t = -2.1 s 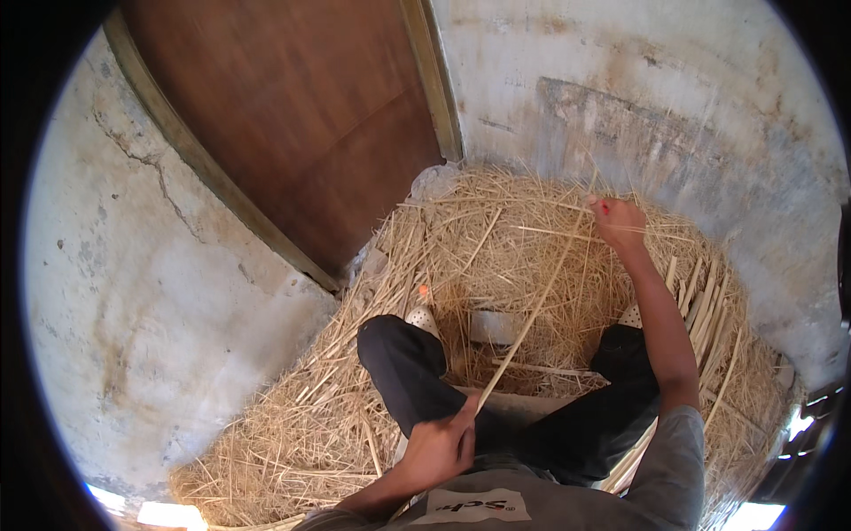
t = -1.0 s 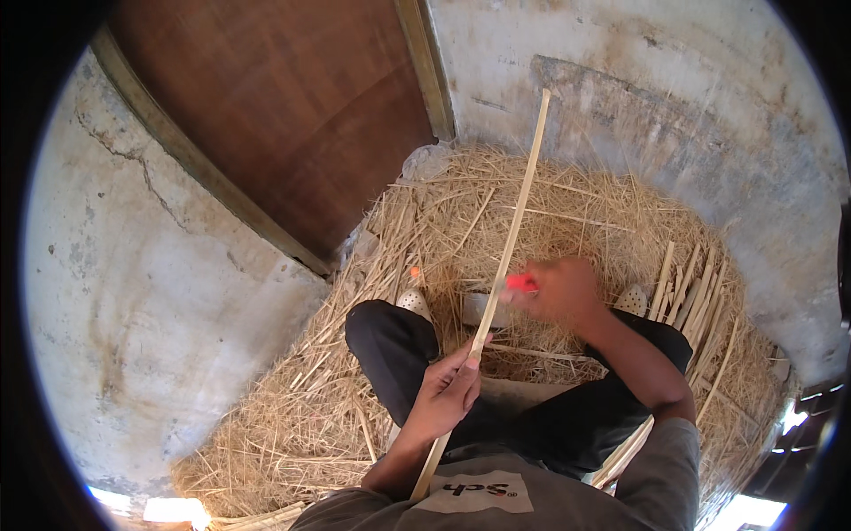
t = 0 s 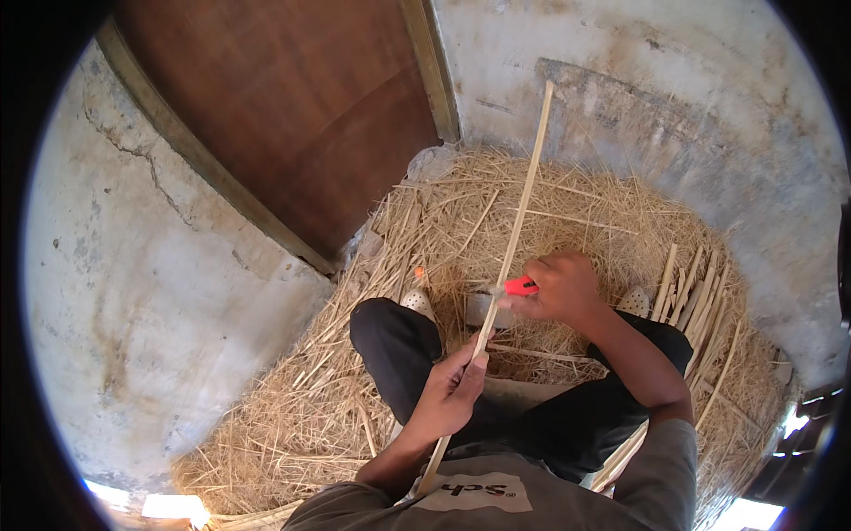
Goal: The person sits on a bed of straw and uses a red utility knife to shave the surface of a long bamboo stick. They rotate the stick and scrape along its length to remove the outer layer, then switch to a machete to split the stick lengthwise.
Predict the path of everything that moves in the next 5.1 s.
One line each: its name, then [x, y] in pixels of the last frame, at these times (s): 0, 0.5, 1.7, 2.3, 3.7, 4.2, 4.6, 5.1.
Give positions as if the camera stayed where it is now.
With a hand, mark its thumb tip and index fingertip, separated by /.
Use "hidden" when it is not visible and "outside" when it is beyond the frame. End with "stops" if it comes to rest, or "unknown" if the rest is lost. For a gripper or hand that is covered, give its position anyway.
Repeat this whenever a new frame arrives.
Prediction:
long bamboo strip: [499, 293] [499, 295] [483, 300] [495, 299] [512, 308] [501, 295] [517, 313] [489, 313]
red utility knife: [521, 287] [533, 263] [498, 315] [524, 275] [578, 207] [551, 234] [593, 179] [642, 200]
left hand: [484, 361]/[494, 335] [483, 361]/[483, 331] [468, 366]/[481, 346] [471, 379]/[472, 352] [474, 391]/[473, 357] [466, 394]/[464, 357] [459, 421]/[462, 388] [454, 396]/[468, 391]
right hand: [508, 289]/[537, 275] [510, 283]/[546, 274] [488, 318]/[523, 303] [517, 270]/[540, 259] [540, 230]/[569, 236] [534, 235]/[571, 232] [574, 184]/[601, 189] [626, 191]/[645, 219]

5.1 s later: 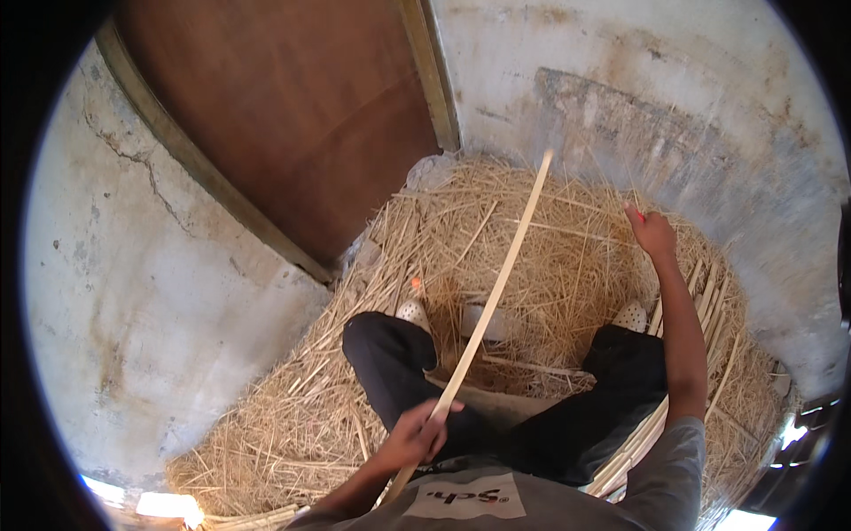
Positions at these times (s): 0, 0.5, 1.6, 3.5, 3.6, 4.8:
long bamboo strip: [480, 331] [500, 304] [492, 316] [501, 331] [503, 331] [485, 303]
red utility knife: [640, 216] [537, 283] [516, 312] [562, 217] [569, 212] [523, 281]
left hand: [442, 412]/[457, 406] [474, 343]/[492, 363] [472, 358]/[483, 380] [478, 387]/[482, 411] [478, 388]/[481, 412] [472, 369]/[483, 378]
right hand: [624, 207]/[643, 235] [510, 311]/[539, 296] [498, 322]/[536, 301] [546, 220]/[571, 220] [550, 215]/[574, 215] [494, 308]/[529, 293]

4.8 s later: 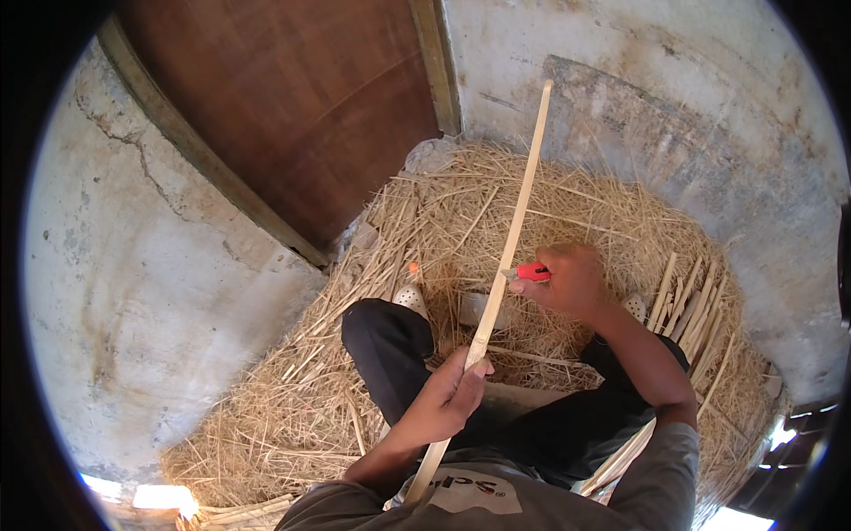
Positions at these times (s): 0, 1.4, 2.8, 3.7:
long bamboo strip: [496, 295] [496, 307] [502, 370] [496, 283]
red utility knife: [533, 272] [546, 227] hidden [518, 295]
left hand: [482, 364]/[492, 373] [484, 369]/[496, 381] [414, 464]/[423, 471] [485, 356]/[491, 352]
right hand: [503, 300]/[538, 285] [516, 252]/[550, 246] [665, 200]/[674, 208] [497, 319]/[541, 292]

